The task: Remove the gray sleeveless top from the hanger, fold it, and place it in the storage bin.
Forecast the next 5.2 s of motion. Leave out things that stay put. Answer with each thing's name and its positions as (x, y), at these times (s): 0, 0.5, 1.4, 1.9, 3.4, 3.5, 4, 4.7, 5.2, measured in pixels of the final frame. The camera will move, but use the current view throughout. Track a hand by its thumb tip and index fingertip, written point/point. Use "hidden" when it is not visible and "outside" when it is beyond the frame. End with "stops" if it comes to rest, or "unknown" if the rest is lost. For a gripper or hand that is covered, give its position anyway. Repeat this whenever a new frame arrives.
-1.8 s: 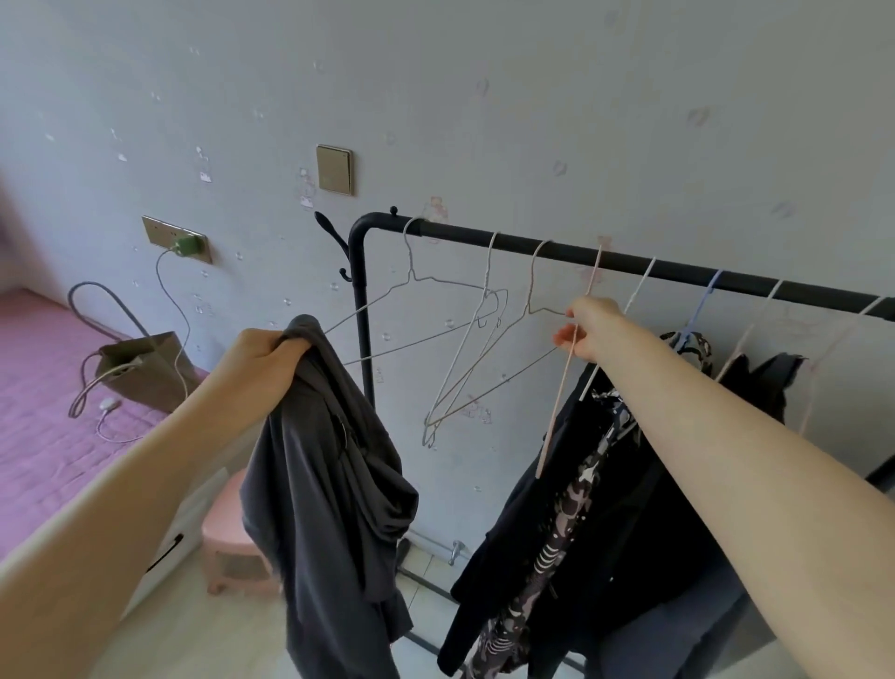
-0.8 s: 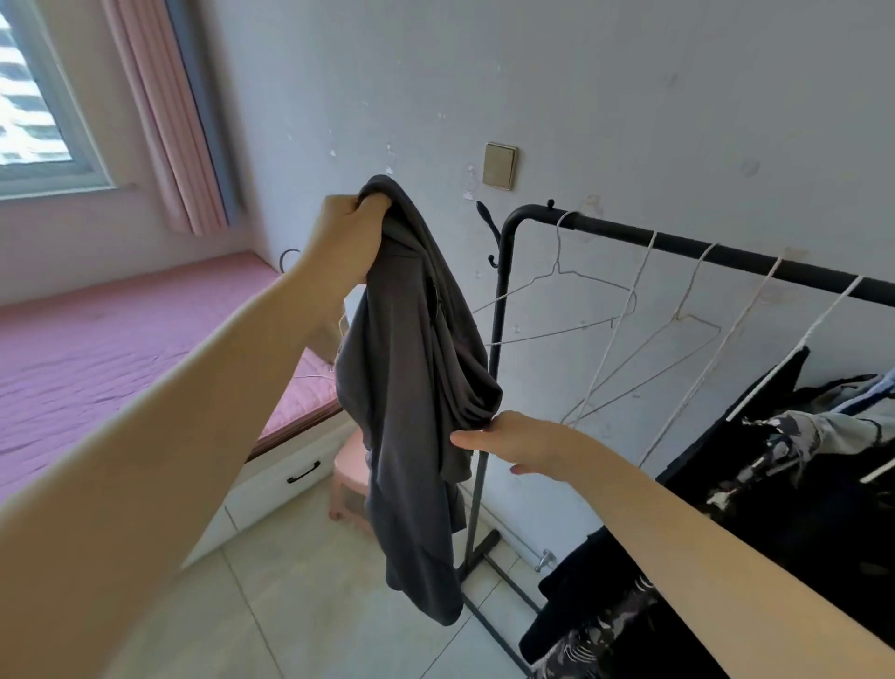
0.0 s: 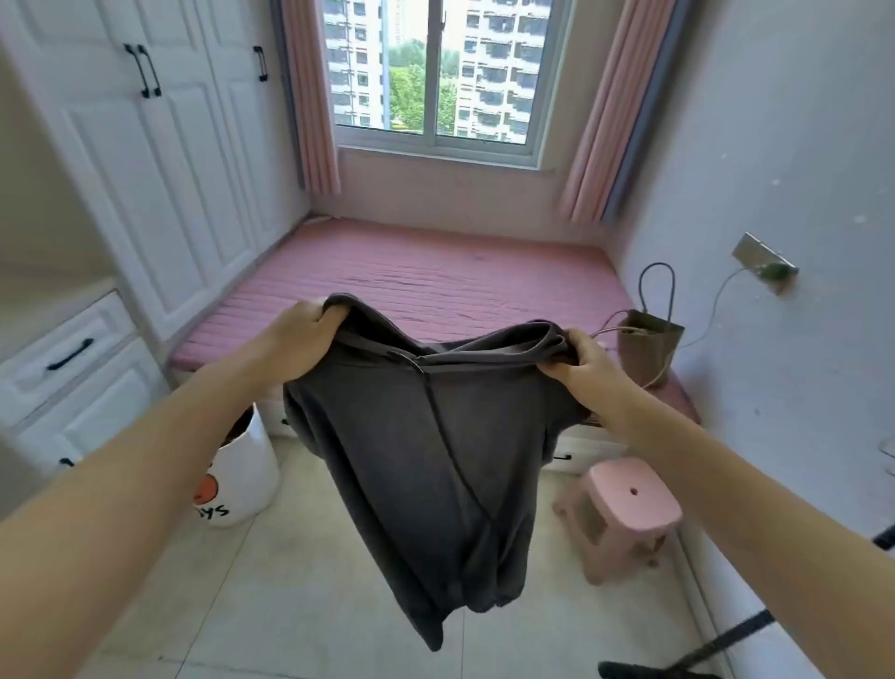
gray sleeveless hooded top: (434, 448) (71, 482) outside outside outside outside outside outside outside
left hand: (345, 299)/(350, 326) outside outside unknown
right hand: (540, 360)/(540, 343) (210, 349)/(193, 332) outside outside outside outside outside unknown

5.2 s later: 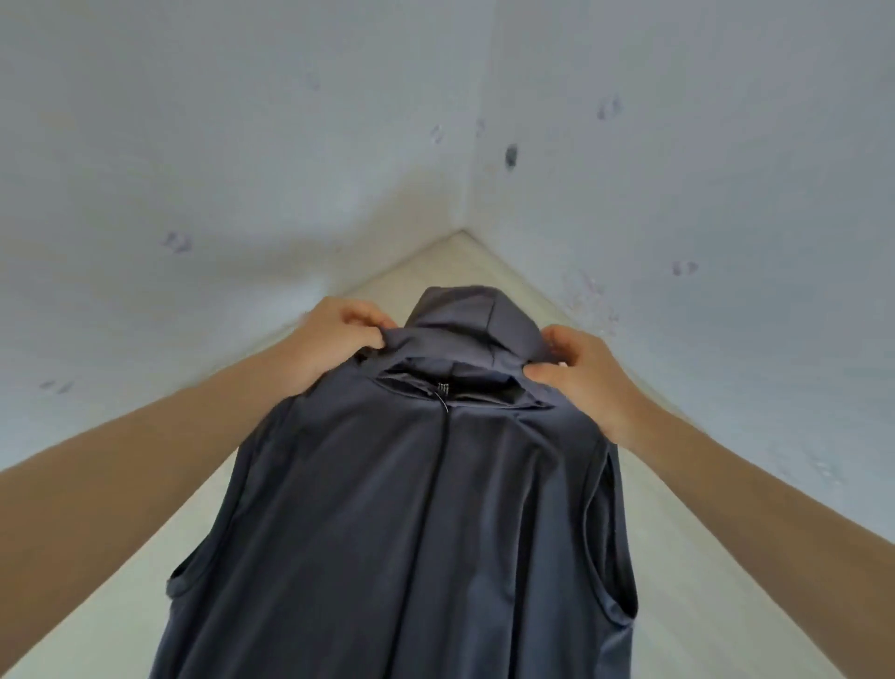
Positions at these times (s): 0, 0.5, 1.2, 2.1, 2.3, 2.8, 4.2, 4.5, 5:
gray sleeveless hooded top: (427, 511) (421, 570) (429, 533) (403, 560) (409, 566) (369, 571) (287, 662) outside outside
left hand: (374, 344)/(396, 340) (409, 501)/(394, 412) (416, 423)/(424, 353) (645, 583)/(640, 565) (630, 533)/(630, 539) (360, 489)/(350, 459) outside outside outside
right hand: (529, 372)/(525, 356) (512, 493)/(512, 430) (563, 397)/(558, 367) (612, 373)/(618, 376) (624, 356)/(627, 345) (473, 250)/(460, 254) (257, 579)/(219, 568) (287, 631)/(200, 668) (238, 647)/(232, 646)

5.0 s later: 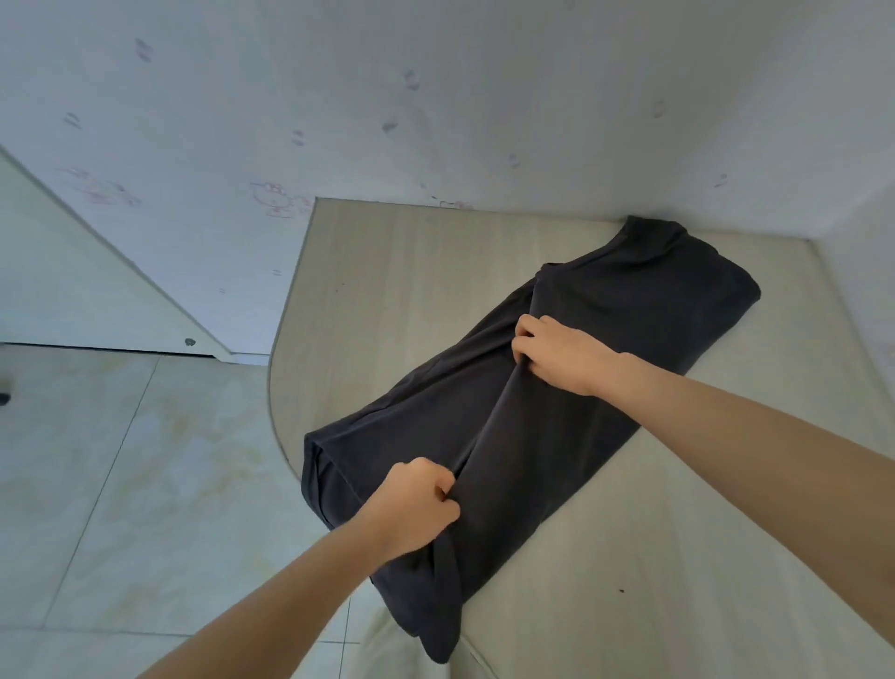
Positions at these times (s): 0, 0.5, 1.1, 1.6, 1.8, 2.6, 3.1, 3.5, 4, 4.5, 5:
gray sleeveless hooded top: (510, 413) (492, 372) (486, 355) (503, 350) (493, 356) (447, 381) (434, 423) (429, 422) (508, 362) (532, 362) (529, 365)
left hand: (447, 499)/(440, 514) (328, 433)/(322, 429) (307, 343)/(298, 342) (315, 404)/(303, 393) (306, 392)/(296, 395) (303, 423)/(298, 430) (283, 495)/(286, 488) (295, 481)/(317, 455) (454, 337)/(438, 347) (414, 411)/(415, 378) (396, 381)/(395, 376)
right hand: (529, 358)/(522, 356) (490, 301)/(484, 297) (489, 302)/(481, 278) (511, 432)/(514, 420) (469, 473)/(471, 466) (338, 496)/(335, 495) (347, 572)/(354, 575) (373, 575)/(391, 574) (549, 443)/(546, 447) (502, 472)/(510, 483) (516, 520)/(521, 524)

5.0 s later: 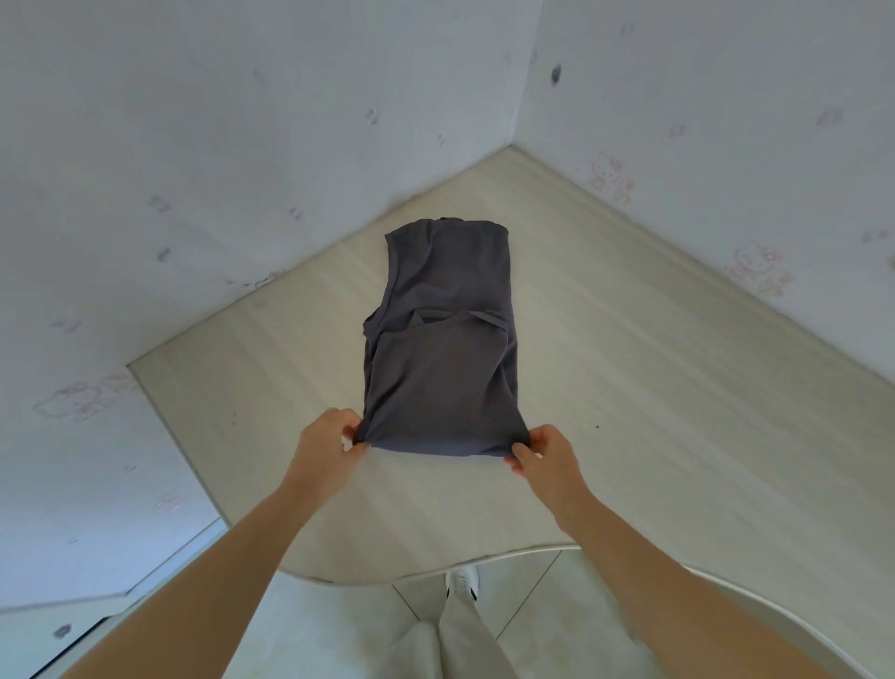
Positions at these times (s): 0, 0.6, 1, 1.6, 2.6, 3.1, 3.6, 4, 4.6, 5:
gray sleeveless hooded top: (443, 347) (440, 404) (438, 398) (440, 387) (448, 433) (521, 556) outside outside outside outside
left hand: (362, 442)/(359, 438) (354, 429)/(346, 429) (353, 320)/(354, 321) (366, 301)/(364, 317) (403, 383)/(403, 406) (492, 469)/(485, 483) outside outside outside outside
right hand: (520, 447)/(524, 447) (565, 465)/(561, 447) (539, 342)/(540, 341) (501, 299)/(503, 314) (513, 397)/(508, 409) (626, 565)/(608, 563) outside outside outside outside

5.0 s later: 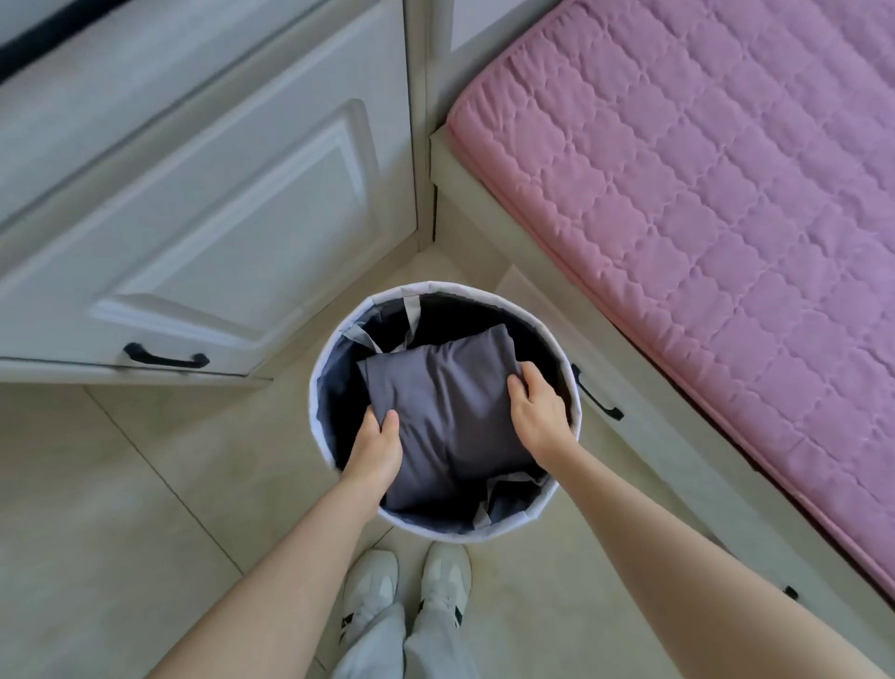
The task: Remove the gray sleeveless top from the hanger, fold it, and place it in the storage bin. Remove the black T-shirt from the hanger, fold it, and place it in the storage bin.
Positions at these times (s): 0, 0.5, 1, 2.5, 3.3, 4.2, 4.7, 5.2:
gray sleeveless hooded top: (447, 413) (436, 401) (463, 488) hidden hidden hidden hidden hidden
left hand: (388, 404)/(381, 391) (389, 419)/(360, 391) (395, 571)/(426, 518) unknown
right hand: (516, 374)/(507, 383) (510, 390)/(518, 378) (613, 605)/(605, 545) unknown

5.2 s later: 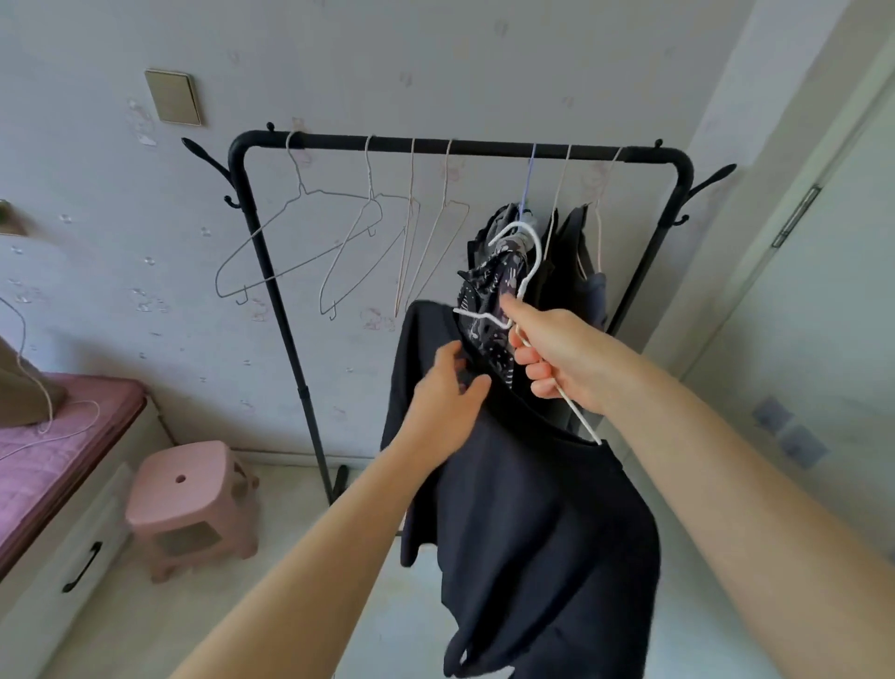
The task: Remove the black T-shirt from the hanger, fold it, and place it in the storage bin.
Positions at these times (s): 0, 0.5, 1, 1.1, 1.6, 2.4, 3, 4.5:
white wire hanger: (529, 347) (576, 387) (564, 377) (551, 368) (484, 319) (476, 245) (466, 236) hidden
black T-shirt: (531, 518) (495, 526) (468, 460) (465, 456) (407, 491) (330, 432) (305, 432) (148, 581)
left hand: (486, 372)/(460, 340) (436, 365)/(432, 368) (335, 342)/(337, 346) (328, 342)/(329, 348) (341, 323)/(341, 331) (312, 272)/(311, 273) (301, 242)/(299, 246) outside
right hand: (497, 299)/(520, 338) (543, 364)/(592, 389) (588, 375)/(619, 388) (592, 369)/(621, 381) (537, 309)/(544, 345) (483, 195)/(477, 200) (472, 211)/(467, 210) (80, 414)/(122, 433)

